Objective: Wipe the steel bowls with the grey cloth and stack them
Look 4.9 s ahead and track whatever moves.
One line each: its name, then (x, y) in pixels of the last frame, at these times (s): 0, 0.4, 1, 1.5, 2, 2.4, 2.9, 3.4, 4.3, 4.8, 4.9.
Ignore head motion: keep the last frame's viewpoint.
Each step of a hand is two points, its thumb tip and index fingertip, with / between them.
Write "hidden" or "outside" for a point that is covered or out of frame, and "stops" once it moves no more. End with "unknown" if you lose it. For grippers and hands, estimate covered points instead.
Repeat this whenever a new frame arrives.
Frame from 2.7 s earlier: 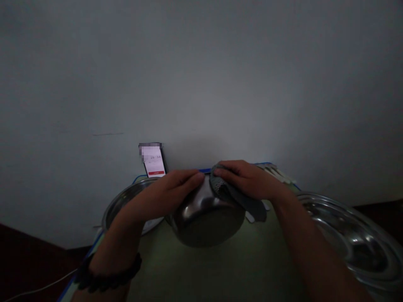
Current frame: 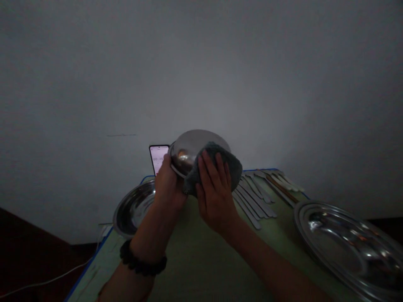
steel bowl: (198, 154) (208, 170) (218, 185) (210, 188) (208, 163) (198, 146) (203, 143) (219, 163) (215, 170) (212, 160) (217, 160)
grey cloth: (214, 168) (213, 166) (227, 159) (214, 162) (240, 162) (218, 157) (223, 159) (249, 151) (231, 157) (227, 159) (241, 151)
left hand: (174, 152)/(195, 152) (208, 153)/(216, 164) (225, 165)/(235, 179) (212, 164)/(217, 175) (183, 148)/(193, 159) (175, 146)/(186, 137) (177, 150)/(187, 139) (186, 158)/(193, 156) (199, 156)/(207, 159) (190, 149)/(202, 153) (194, 148)/(205, 155)
right hand: (198, 188)/(199, 159) (216, 172)/(216, 144) (233, 158)/(226, 140) (220, 165)/(211, 150) (246, 147)/(235, 142) (215, 171)/(227, 142) (212, 175)/(225, 143) (253, 151)/(244, 134) (233, 163)/(240, 137) (222, 174)/(237, 142) (234, 166)/(252, 136)

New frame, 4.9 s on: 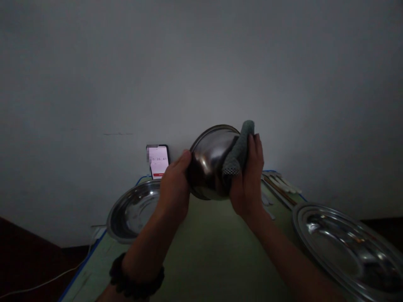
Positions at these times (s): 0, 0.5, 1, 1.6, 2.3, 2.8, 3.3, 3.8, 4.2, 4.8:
steel bowl: (215, 162) (213, 179) (200, 158) (211, 187) (209, 175) (214, 165) (203, 164) (195, 164) (201, 165) (207, 177)
grey cloth: (239, 153) (228, 162) (227, 157) (216, 164) (230, 162) (212, 171) (238, 159) (218, 160) (228, 161) (202, 174)
left hand: (192, 149)/(203, 157) (201, 156)/(206, 167) (170, 158)/(178, 146) (201, 159)/(214, 163) (187, 147)/(194, 179) (190, 150)/(199, 164) unknown
right hand: (233, 168)/(251, 137) (219, 175)/(217, 150) (231, 171)/(240, 144) (212, 179)/(210, 155) (236, 164)/(231, 149) (200, 192)/(193, 173) (243, 161)/(239, 144) (217, 180)/(224, 154) (230, 168)/(237, 147) (198, 194)/(200, 165)

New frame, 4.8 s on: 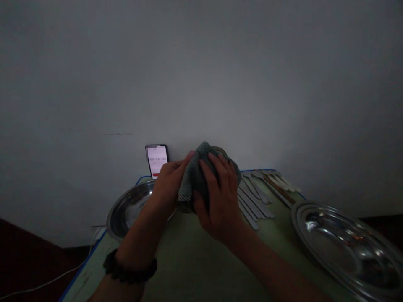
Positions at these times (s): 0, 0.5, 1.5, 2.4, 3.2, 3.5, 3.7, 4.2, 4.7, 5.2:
steel bowl: (207, 176) (203, 187) (204, 169) (212, 171) (214, 178) (215, 178) (212, 177) (203, 170) (195, 164) (200, 171)
grey cloth: (201, 173) (219, 165) (239, 168) (241, 156) (237, 142) (209, 173) (206, 174) (215, 172) (203, 180) (216, 168)
left hand: (198, 155)/(201, 172) (200, 155)/(200, 178) (174, 151)/(184, 153) (182, 152)/(197, 164) (194, 153)/(199, 152) stops
right hand: (197, 193)/(199, 164) (219, 175)/(220, 155) (238, 154)/(226, 160) (244, 159)/(243, 168) (246, 153)/(236, 146) (210, 180)/(204, 161) (202, 187)/(197, 172) (201, 189)/(198, 166) (201, 197)/(192, 184) (220, 175)/(218, 160)

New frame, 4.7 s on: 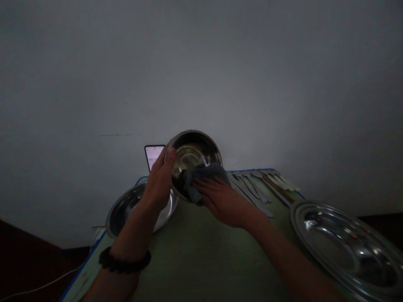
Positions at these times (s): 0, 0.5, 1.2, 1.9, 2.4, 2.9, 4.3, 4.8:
steel bowl: (193, 164) (199, 171) (178, 163) (258, 189) (255, 199) (255, 204) (338, 266) (354, 271)
grey cloth: (201, 180) (215, 167) (205, 215) (240, 225) stops
stack of steel bowls: (348, 248) (348, 248) (348, 248) (353, 247) (345, 251) (315, 241) (329, 246) (323, 237)
left hand: (175, 147)/(181, 141) (176, 150)/(185, 148) (164, 142)/(172, 137) (231, 175)/(228, 158) (235, 180)/(229, 172) (238, 177)/(239, 175) unknown
right hand: (200, 197)/(191, 184) (219, 175)/(217, 161) (210, 227)/(202, 212) (319, 217)/(315, 198) (333, 222)/(321, 207) (311, 204)/(298, 198) (333, 217)/(332, 208) (290, 205)/(286, 193)

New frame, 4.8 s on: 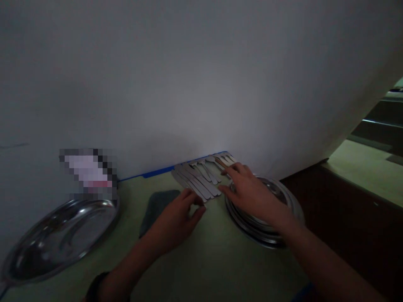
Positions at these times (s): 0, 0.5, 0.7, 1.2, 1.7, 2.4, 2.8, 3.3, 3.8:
grey cloth: (157, 210) (151, 226) (154, 227) (155, 229) (157, 227) (142, 232) (142, 232) (142, 232) (157, 220)
steel bowl: (63, 238) (71, 230) (76, 226) (79, 227) (81, 224) (146, 159) (143, 182) (134, 179) (121, 180)
left hand: (204, 207)/(203, 208) (94, 249)/(92, 249) (63, 253)/(54, 268) (54, 262)/(50, 269) (47, 263)/(52, 257) (112, 201)/(97, 171) (110, 237)/(130, 205) (101, 191)/(105, 189) (88, 188)/(80, 180)
right hand: (222, 186)/(222, 176) (154, 227)/(160, 217) (154, 225)/(162, 216) (155, 226)/(162, 217) (154, 226)/(163, 217) (159, 164)/(166, 149) (159, 164)/(156, 154) (160, 155)/(157, 159) (165, 208)/(164, 199)

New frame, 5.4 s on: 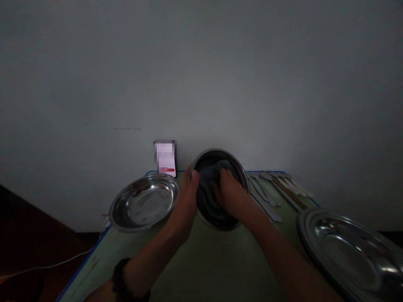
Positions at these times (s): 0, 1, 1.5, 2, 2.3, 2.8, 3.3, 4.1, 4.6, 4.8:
grey cloth: (213, 185) (225, 170) (206, 195) (220, 191) (231, 179) (215, 175) (236, 174) (222, 173) (225, 158) (230, 165)
steel bowl: (219, 190) (212, 180) (224, 194) (216, 185) (209, 177) (231, 197) (209, 175) (235, 197) (222, 207) (219, 204)
left hand: (196, 171)/(200, 165) (193, 168)/(187, 159) (197, 178)/(201, 173) (194, 174)/(192, 166) (187, 170)/(184, 160) (200, 175)/(207, 169) (187, 160)/(188, 151) (204, 175)/(210, 163) (212, 175)/(208, 164) (212, 176)/(214, 163)
right hand: (214, 180)/(216, 178) (223, 173)/(229, 165) (205, 191)/(200, 186) (231, 176)/(228, 176) (210, 185)/(215, 189) (213, 169)/(207, 166) (220, 181)/(216, 182) (222, 168)/(220, 160) (215, 172)/(210, 156) (228, 162)/(228, 155)

